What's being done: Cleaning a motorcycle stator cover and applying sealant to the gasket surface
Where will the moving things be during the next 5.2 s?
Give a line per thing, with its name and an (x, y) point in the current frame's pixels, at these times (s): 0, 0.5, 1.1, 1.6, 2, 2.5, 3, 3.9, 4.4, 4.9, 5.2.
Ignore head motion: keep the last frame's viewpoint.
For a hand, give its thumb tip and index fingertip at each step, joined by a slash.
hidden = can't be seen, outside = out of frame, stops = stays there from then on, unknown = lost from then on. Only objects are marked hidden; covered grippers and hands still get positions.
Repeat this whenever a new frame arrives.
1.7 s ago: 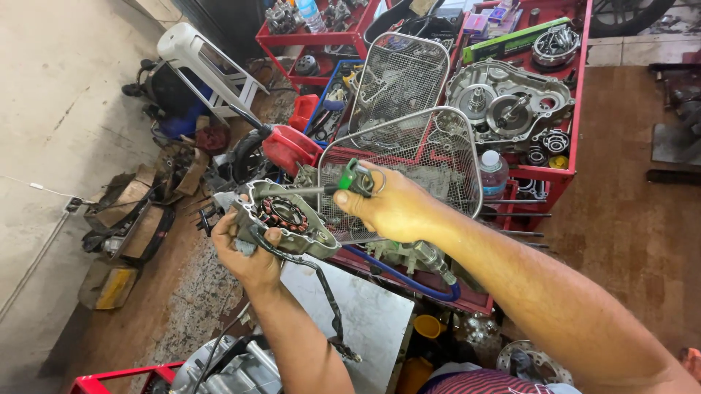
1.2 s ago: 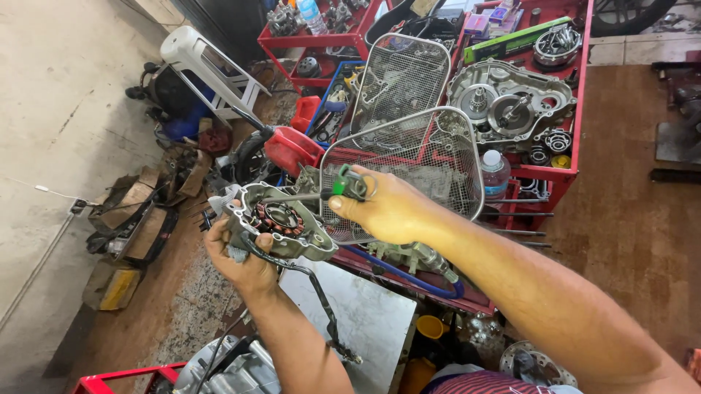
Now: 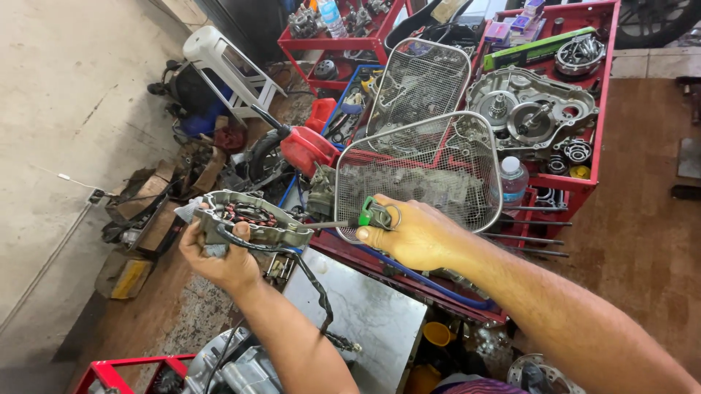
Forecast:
stator cover with copper coils: (252, 220) (282, 225) (392, 295) outside outside outside outside (422, 351) (418, 346) (415, 348) (412, 346)
green and black air blow gun: (377, 216) (391, 186) (462, 268) stops
gray cloth rag: (193, 212) (224, 208) (349, 231) outside outside outside outside (375, 378) (372, 392) outside outside
left hand: (245, 222)/(200, 225) (269, 236)/(227, 229) (365, 341)/(331, 287) outside outside outside outside outside/(395, 370) outside/(383, 385) outside outside/(418, 392)
right hand: (361, 223)/(377, 224) (370, 190)/(375, 187) (519, 217)/(558, 180) outside outside outside outside (456, 330)/(463, 348) (448, 328)/(455, 338) (441, 325)/(447, 328) (439, 325)/(443, 323)

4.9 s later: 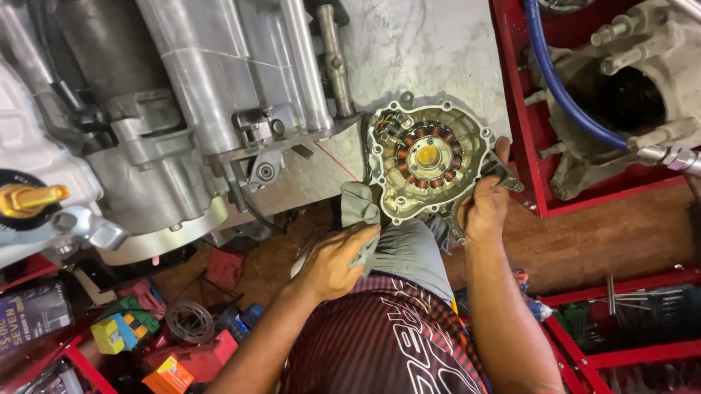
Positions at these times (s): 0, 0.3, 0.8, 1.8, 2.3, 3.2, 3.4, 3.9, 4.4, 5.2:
gray cloth rag: (360, 217) (374, 199) (386, 201) (409, 183) (373, 257) (403, 153) (407, 156) (419, 154) (409, 158) (411, 144)
left hand: (361, 254)/(376, 226) (398, 245)/(407, 218) (398, 256)/(410, 225) (435, 241)/(454, 206) (353, 269)/(371, 263) (411, 222)/(382, 178) stops
right hand: (488, 171)/(481, 172) (489, 172)/(484, 166) (492, 172)/(492, 154) (498, 172)/(504, 140) (511, 239)/(501, 250) (423, 186)/(412, 154) (429, 183)/(425, 172) (446, 168)/(439, 165) (437, 177)/(432, 168) (436, 175)/(438, 165)

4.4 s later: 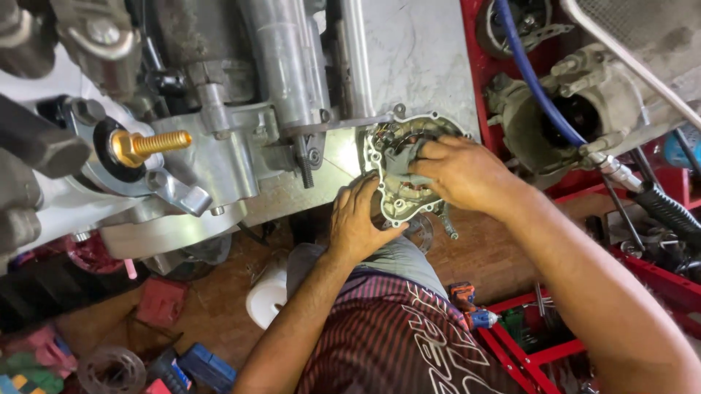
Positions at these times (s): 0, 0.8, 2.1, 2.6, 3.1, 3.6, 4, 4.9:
gray cloth rag: (403, 162) (405, 149) (417, 154) (405, 161) (448, 115) (451, 127) (451, 172) (440, 196)
right hand: (428, 179)/(424, 171) (429, 176)/(429, 169) (437, 179)/(441, 170) (423, 186)/(423, 169) (410, 136)/(399, 119) (478, 135)/(476, 128) (457, 195)/(461, 192) (453, 220)/(460, 216)

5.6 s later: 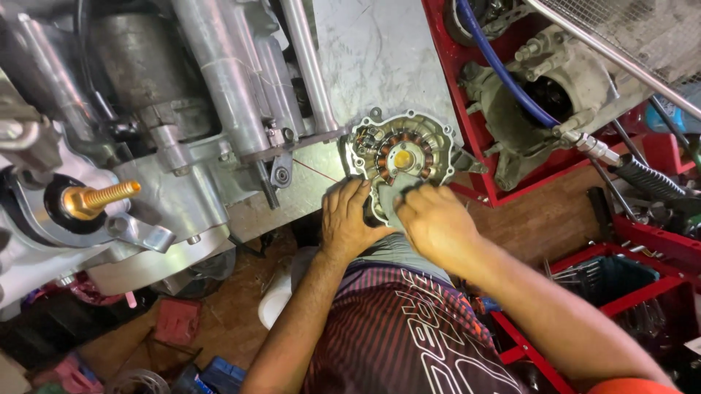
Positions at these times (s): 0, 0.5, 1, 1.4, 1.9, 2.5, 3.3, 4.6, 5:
gray cloth rag: (398, 199) (391, 190) (403, 169) (404, 157) (400, 159) (400, 168) (402, 163) (403, 161) (400, 172)
right hand: (405, 233)/(408, 220) (381, 213)/(393, 202) (409, 190)/(412, 175) (415, 179)/(423, 170) (414, 171)/(412, 165) (412, 195)/(416, 186) (413, 182)/(412, 170) (409, 190)/(419, 181) (409, 194)/(418, 184)

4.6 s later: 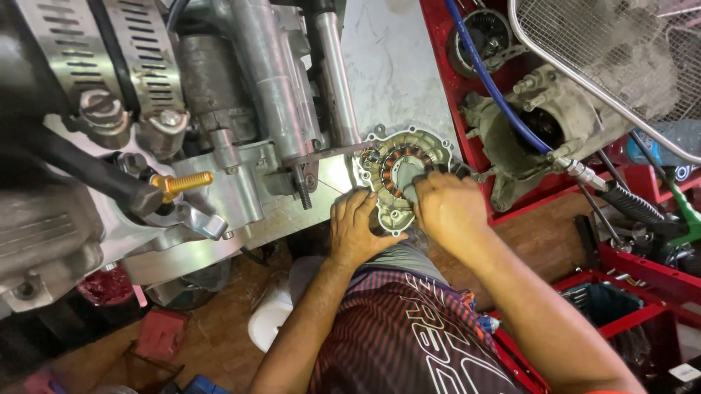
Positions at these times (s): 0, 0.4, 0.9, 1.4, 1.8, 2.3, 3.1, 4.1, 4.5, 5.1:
gray cloth rag: (410, 177) (406, 188) (440, 151) (450, 154) (429, 166) (403, 185) (390, 204) (413, 172) stops
left hand: (405, 230)/(376, 194) (406, 231)/(376, 195) (405, 231)/(376, 196) (405, 231)/(375, 196) (405, 231)/(375, 195) (405, 231)/(375, 194) (385, 220)/(375, 198) (409, 236)/(381, 204) stops
right hand: (415, 205)/(424, 197) (415, 208)/(423, 200) (443, 177)/(449, 167) (452, 168)/(460, 166) (427, 202)/(430, 196) (402, 209)/(407, 207) (387, 225)/(400, 227) (385, 203)/(387, 204) (432, 180)/(431, 168) (428, 197)/(419, 177)

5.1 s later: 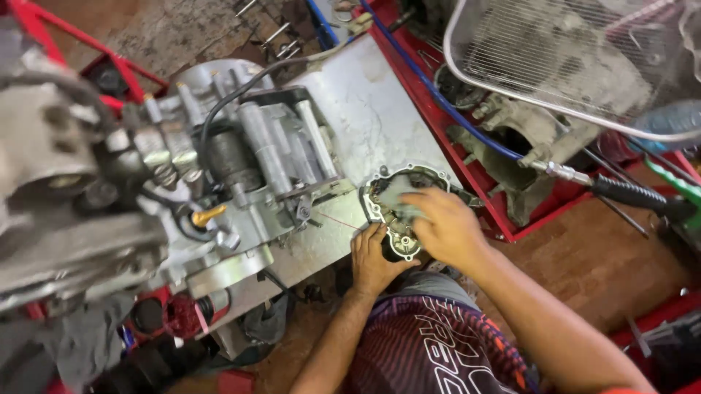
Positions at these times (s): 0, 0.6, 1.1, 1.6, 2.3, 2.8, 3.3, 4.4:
gray cloth rag: (396, 195) (349, 270) outside (282, 393) (288, 322) (264, 351) hidden hidden
left hand: (415, 260)/(383, 225) (337, 277)/(361, 273) (272, 369)/(320, 344) (268, 378)/(282, 387) (287, 325)/(283, 325) (261, 351)/(252, 343) (212, 356)/(176, 337) (211, 347)/(181, 324)
right hand: (416, 216)/(403, 200) (366, 334)/(340, 289) outside outside (356, 343)/(351, 327) (305, 335)/(297, 304) (188, 329)/(188, 319) (206, 325)/(205, 321)

